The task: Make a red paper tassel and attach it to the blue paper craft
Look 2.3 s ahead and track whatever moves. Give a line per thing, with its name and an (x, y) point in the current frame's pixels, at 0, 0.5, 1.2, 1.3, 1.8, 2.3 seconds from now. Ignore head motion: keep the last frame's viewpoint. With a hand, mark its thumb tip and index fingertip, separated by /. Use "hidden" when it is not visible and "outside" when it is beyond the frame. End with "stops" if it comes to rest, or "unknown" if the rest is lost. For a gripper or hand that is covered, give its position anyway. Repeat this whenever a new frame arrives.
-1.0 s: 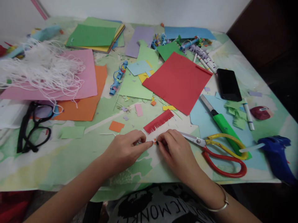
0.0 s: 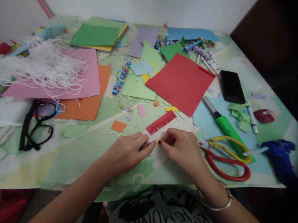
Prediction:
left hand: (147, 147)/(152, 143) (146, 147)/(153, 143) (143, 146)/(153, 145) (142, 146)/(153, 145) (140, 150)/(153, 147) (132, 151)/(147, 145)
right hand: (164, 141)/(165, 145) (169, 148)/(161, 143) (167, 151)/(159, 143) (171, 152)/(159, 144) (173, 156)/(159, 145) (177, 130)/(165, 125)

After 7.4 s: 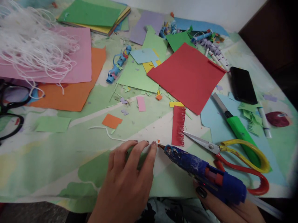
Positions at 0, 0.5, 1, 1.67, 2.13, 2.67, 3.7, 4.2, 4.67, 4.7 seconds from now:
blue hot glue gun: hidden hidden (208, 175) (206, 172) (206, 173) (207, 175) hidden hidden outside outside

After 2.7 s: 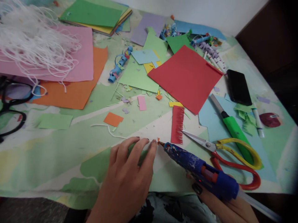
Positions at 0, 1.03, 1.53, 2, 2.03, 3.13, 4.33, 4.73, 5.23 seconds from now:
red fringed paper strip: (177, 125) (177, 125) (177, 125) (177, 125) (177, 125) (179, 136) (163, 137) stops
blue hot glue gun: (204, 170) hidden hidden outside stops
left hand: (148, 158)/(158, 142) (149, 158)/(158, 142) (149, 159)/(158, 142) (148, 159)/(156, 144) (148, 159)/(156, 144) (146, 161)/(153, 149) (146, 163)/(157, 150) stops

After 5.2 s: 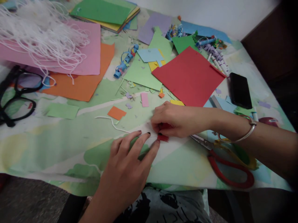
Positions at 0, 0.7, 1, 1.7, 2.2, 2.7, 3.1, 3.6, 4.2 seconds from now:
left hand: (146, 156)/(158, 143) (147, 154)/(159, 143) (147, 154)/(159, 143) (149, 155)/(160, 142) (142, 148)/(151, 138) (153, 142)/(155, 142) (148, 142)/(150, 148) (155, 145)/(157, 134) (154, 145)/(156, 141)
right hand: (163, 131)/(162, 136) (163, 132)/(158, 136) (163, 132)/(158, 136) (164, 131)/(160, 135) (165, 133)/(161, 135) (164, 135)/(159, 135) (164, 134)/(153, 136) (164, 136)/(154, 134) (158, 137)/(154, 133)

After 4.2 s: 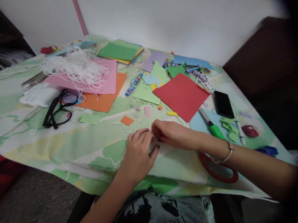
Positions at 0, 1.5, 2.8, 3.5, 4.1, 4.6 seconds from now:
red fringed paper strip: hidden (169, 140) (227, 130) (222, 143) (215, 126) (213, 128)
piece of white string: (128, 132) (128, 130) hidden hidden (193, 133) (192, 136)
left hand: (155, 145)/(156, 141) (155, 144)/(157, 141) (246, 109)/(269, 98) (222, 118)/(231, 123) (212, 111)/(214, 115) (211, 113)/(213, 114)
right hand: (157, 138)/(154, 135) (164, 140)/(159, 133) (240, 121)/(225, 96) (232, 129)/(221, 113) (227, 113)/(224, 110) (224, 113)/(223, 114)

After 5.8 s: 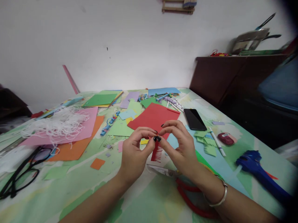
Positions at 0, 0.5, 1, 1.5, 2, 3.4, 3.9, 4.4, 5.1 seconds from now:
red fringed paper strip: (157, 151) (156, 151) (159, 150) (157, 144) (153, 136) (140, 131) (138, 127) (142, 124) (147, 123)
piece of white string: (148, 167) (148, 167) (147, 167) (146, 162) (145, 159) (140, 158) (135, 142) (135, 143) hidden
scissors with red and yellow handles: (182, 181) (182, 181) (182, 181) (182, 181) (182, 181) (182, 181) (185, 183) (193, 151) (160, 147)
left hand: (154, 137)/(156, 139) (154, 139)/(156, 140) (157, 137)/(158, 138) (151, 132)/(152, 135) (147, 127)/(147, 131) (132, 120)/(134, 121) (129, 118)/(130, 116) (130, 119)/(129, 118) (138, 122)/(138, 121)
right hand: (161, 137)/(160, 136) (163, 138)/(161, 139) (163, 136)/(161, 137) (168, 127)/(172, 127) (162, 131)/(162, 134) (188, 171)/(182, 169) (199, 191)/(181, 165) (185, 152)/(179, 129) (157, 153)/(158, 136)

